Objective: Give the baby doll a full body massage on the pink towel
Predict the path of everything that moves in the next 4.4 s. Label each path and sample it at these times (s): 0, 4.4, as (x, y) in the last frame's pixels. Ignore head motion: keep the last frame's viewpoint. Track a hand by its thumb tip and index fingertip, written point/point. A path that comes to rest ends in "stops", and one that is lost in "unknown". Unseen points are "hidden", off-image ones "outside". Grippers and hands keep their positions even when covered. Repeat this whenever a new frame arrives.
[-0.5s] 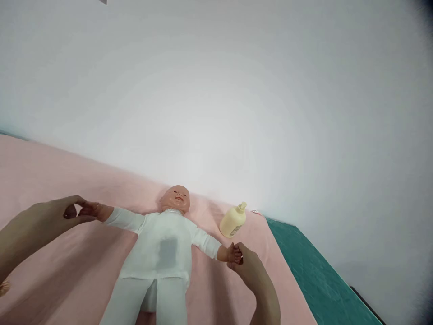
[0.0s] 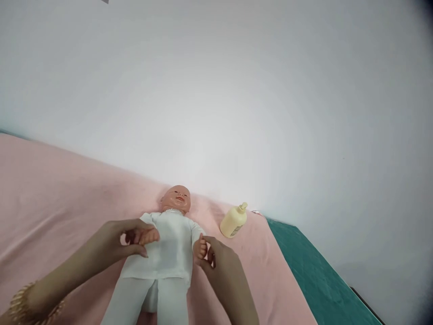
left hand: (146, 248)/(148, 238) (106, 208)/(99, 202)
right hand: (206, 259)/(200, 257) (232, 249)/(230, 248)

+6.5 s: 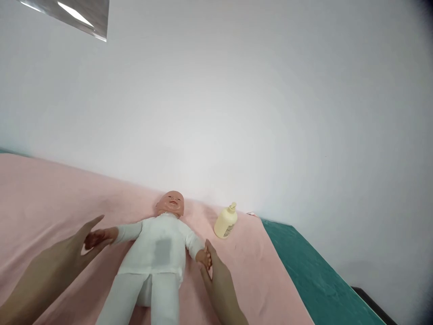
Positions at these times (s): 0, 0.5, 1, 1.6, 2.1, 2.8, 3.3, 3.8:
right hand: (202, 262)/(206, 240) (179, 304)/(194, 260) (210, 234)/(211, 224) (196, 208)/(193, 215) (198, 209)/(197, 209) (198, 288)/(200, 264) unknown

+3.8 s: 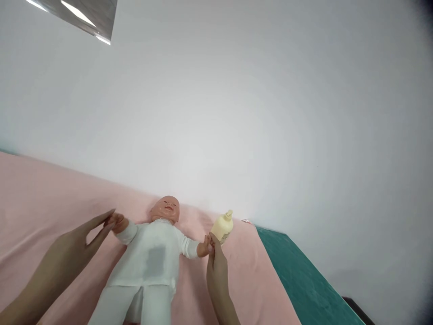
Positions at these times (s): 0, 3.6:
left hand: (112, 221)/(111, 216) (145, 204)/(144, 208)
right hand: (211, 241)/(207, 235) (192, 213)/(189, 212)

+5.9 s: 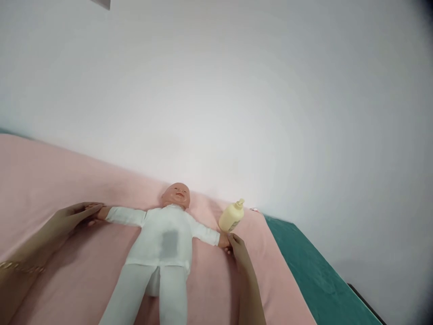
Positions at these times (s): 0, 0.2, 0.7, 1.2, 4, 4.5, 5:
baby doll with white cloth body: (164, 244) (163, 246) (162, 245) (162, 244) (163, 232) (162, 232) (162, 241)
left hand: (103, 207)/(103, 207) (98, 205)/(102, 202) (98, 210)/(100, 201) (95, 202)/(98, 201) unknown

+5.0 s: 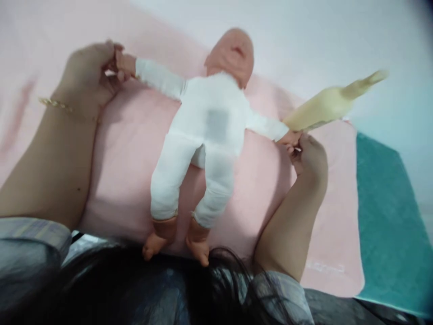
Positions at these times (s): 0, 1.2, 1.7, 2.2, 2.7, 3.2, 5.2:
right hand: (302, 131)/(296, 135) (292, 131)/(288, 126) (291, 132)/(288, 124) (295, 130)/(289, 129) (300, 132)/(293, 133) (300, 136)/(297, 136) (258, 134)/(262, 109)

